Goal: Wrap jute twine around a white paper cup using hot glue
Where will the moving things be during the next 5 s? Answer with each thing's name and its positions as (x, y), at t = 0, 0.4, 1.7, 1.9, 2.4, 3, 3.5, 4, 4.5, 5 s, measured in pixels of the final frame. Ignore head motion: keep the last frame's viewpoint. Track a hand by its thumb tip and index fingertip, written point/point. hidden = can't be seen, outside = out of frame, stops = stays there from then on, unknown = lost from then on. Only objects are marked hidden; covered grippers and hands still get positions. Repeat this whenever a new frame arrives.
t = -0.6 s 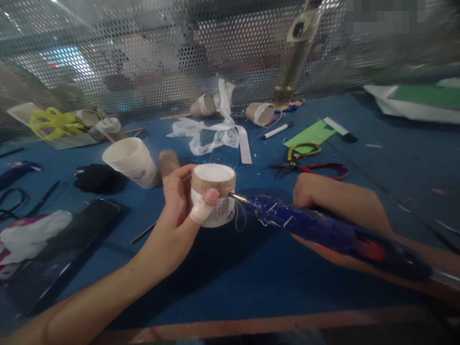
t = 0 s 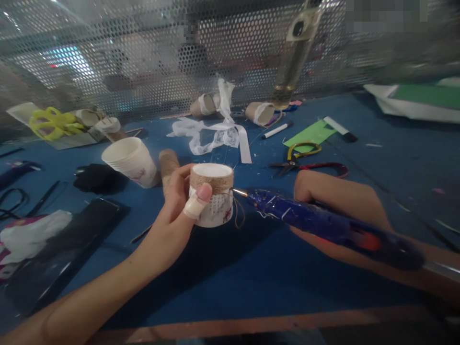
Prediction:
white paper cup with twine band: (212, 195) (214, 196) (235, 216) (237, 215) (240, 216) (239, 214) (239, 215) (236, 212) (237, 212) (221, 199)
blue hot glue gun: hidden hidden (314, 181) (314, 179) (309, 178) (307, 178) (301, 177) (301, 186) (313, 191) (344, 209)
left hand: (205, 178)/(205, 169) (201, 176)/(207, 171) (260, 217)/(236, 188) (253, 216)/(241, 193) (256, 218)/(244, 194) (255, 218)/(240, 192) (251, 217)/(245, 191) (240, 198)/(247, 183) (263, 221)/(245, 191) (225, 192)/(230, 182)

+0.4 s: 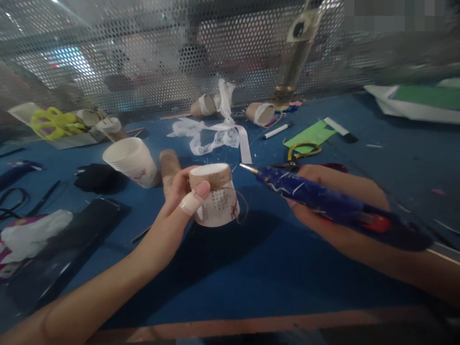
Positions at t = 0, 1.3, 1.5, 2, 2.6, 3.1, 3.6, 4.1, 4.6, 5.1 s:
white paper cup with twine band: (214, 196) (236, 216) (238, 215) (240, 216) (240, 214) (239, 215) (237, 212) (238, 212) (221, 199) (216, 197)
blue hot glue gun: hidden (314, 181) (314, 179) (309, 178) (307, 179) (301, 177) (301, 186) (313, 191) (344, 210) (341, 215)
left hand: (202, 176)/(208, 171) (260, 217)/(236, 188) (254, 216)/(242, 193) (256, 218)/(244, 195) (255, 218)/(240, 192) (252, 217)/(246, 192) (241, 198)/(247, 183) (264, 221)/(246, 191) (226, 192)/(231, 182) (226, 194)/(223, 178)

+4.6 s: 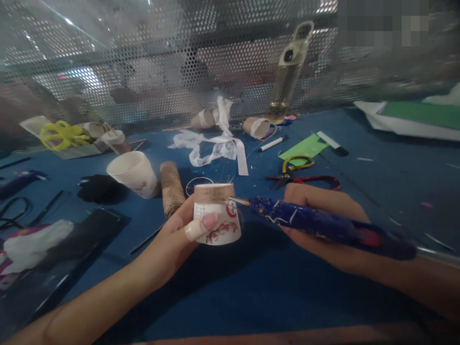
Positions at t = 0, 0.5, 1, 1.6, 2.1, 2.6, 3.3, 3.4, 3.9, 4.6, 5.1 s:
white paper cup with twine band: (216, 214) (211, 211) (211, 209) (210, 208) (208, 209) (212, 211) (209, 210) (209, 210) (210, 209) (220, 213) (227, 217)
blue hot glue gun: (327, 226) (325, 231) (324, 239) (322, 239) (323, 229) (323, 238) (320, 231) (321, 233) (316, 231) (312, 224) (319, 227)
left hand: (220, 208)/(226, 196) (220, 210)/(219, 192) (225, 215)/(215, 191) (223, 214)/(211, 188) (219, 215)/(214, 191) (230, 219)/(219, 198) (228, 217)/(218, 196) (226, 219)/(218, 197) (227, 217)/(218, 196) (243, 225)/(228, 199) (249, 234)/(236, 199)
right hand: (279, 223)/(304, 235) (283, 223)/(308, 237) (283, 225)/(309, 243) (288, 222)/(310, 243) (289, 217)/(311, 238) (284, 224)/(310, 246) (286, 220)/(309, 237) (284, 222)/(308, 238) (282, 220)/(305, 232) (249, 245)/(261, 214) (256, 228)/(266, 225)

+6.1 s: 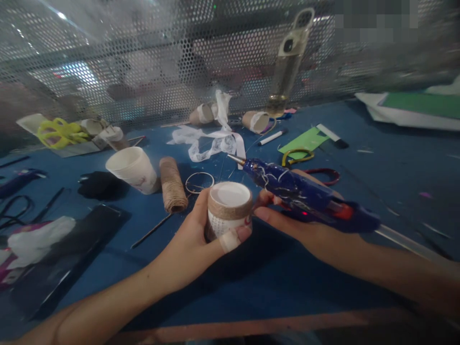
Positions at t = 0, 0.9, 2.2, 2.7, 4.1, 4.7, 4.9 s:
white paper cup with twine band: (229, 212) (233, 216) (231, 214) (219, 205) (208, 199) (209, 202) (208, 203)
blue hot glue gun: (305, 197) (303, 197) (301, 202) (312, 205) (330, 224) stops
left hand: (252, 226)/(236, 198) (254, 227)/(242, 196) (246, 220)/(233, 194) (226, 199)/(233, 197) (208, 208)/(213, 180) (209, 208)/(216, 182) (211, 206)/(219, 181)
right hand: (252, 208)/(271, 206) (252, 206)/(275, 205) (251, 210)/(272, 209) (263, 208)/(279, 210) (283, 213)/(309, 225) stops

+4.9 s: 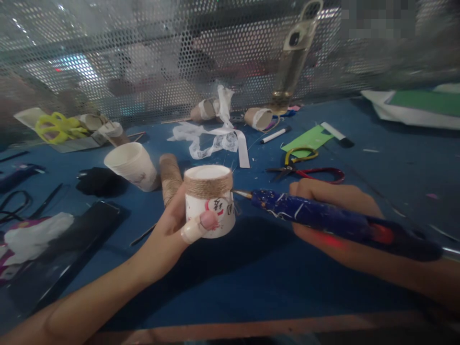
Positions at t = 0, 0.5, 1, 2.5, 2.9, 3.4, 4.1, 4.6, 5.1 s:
white paper cup with twine band: (209, 201) (213, 204) (211, 202) (229, 208) (230, 210) (236, 214) (234, 217) (235, 218) (237, 219)
blue hot glue gun: (338, 223) (336, 227) (335, 221) (318, 206) (319, 206) (350, 209) (325, 194) (309, 189) (307, 189)
left hand: (213, 205)/(220, 178) (219, 205)/(218, 183) (214, 202)/(218, 176) (247, 212)/(238, 192) (251, 221)/(237, 192) (249, 228)/(233, 178) (245, 228)/(232, 186) (251, 232)/(233, 186) (250, 231)/(234, 187)
right hand: (288, 213)/(315, 226) (285, 219)/(316, 231) (289, 213)/(311, 224) (260, 211)/(272, 208) (259, 210)/(266, 204) (272, 206)/(284, 205) (258, 214)/(273, 211) (255, 209)/(271, 209) (255, 213)/(273, 208)

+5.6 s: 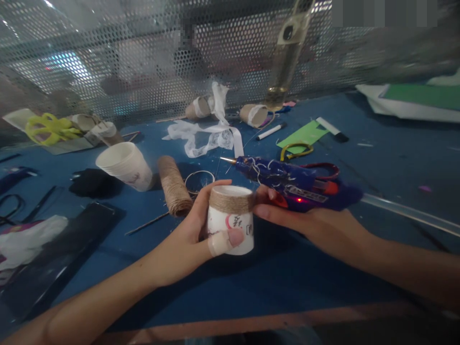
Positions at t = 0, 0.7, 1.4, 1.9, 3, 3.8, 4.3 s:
white paper cup with twine band: (231, 219) (231, 220) (222, 212) (213, 203) (221, 219) (239, 279) (246, 280)
blue hot glue gun: (298, 185) (297, 188) (294, 191) (290, 193) (247, 186) stops
spool of jute twine: (174, 186) (174, 186) (174, 186) (174, 186) (174, 186) (179, 181) (203, 180)
left hand: (240, 231)/(232, 185) (246, 234)/(235, 187) (231, 210)/(233, 191) (223, 196)/(222, 191) (230, 226)/(222, 183) (199, 202)/(195, 196) (209, 209)/(212, 192)
right hand: (248, 207)/(262, 204) (252, 207)/(259, 203) (245, 226)/(250, 188) (247, 209)/(264, 187) (240, 260)/(230, 181) (263, 315)/(228, 216) (267, 330)/(235, 217)

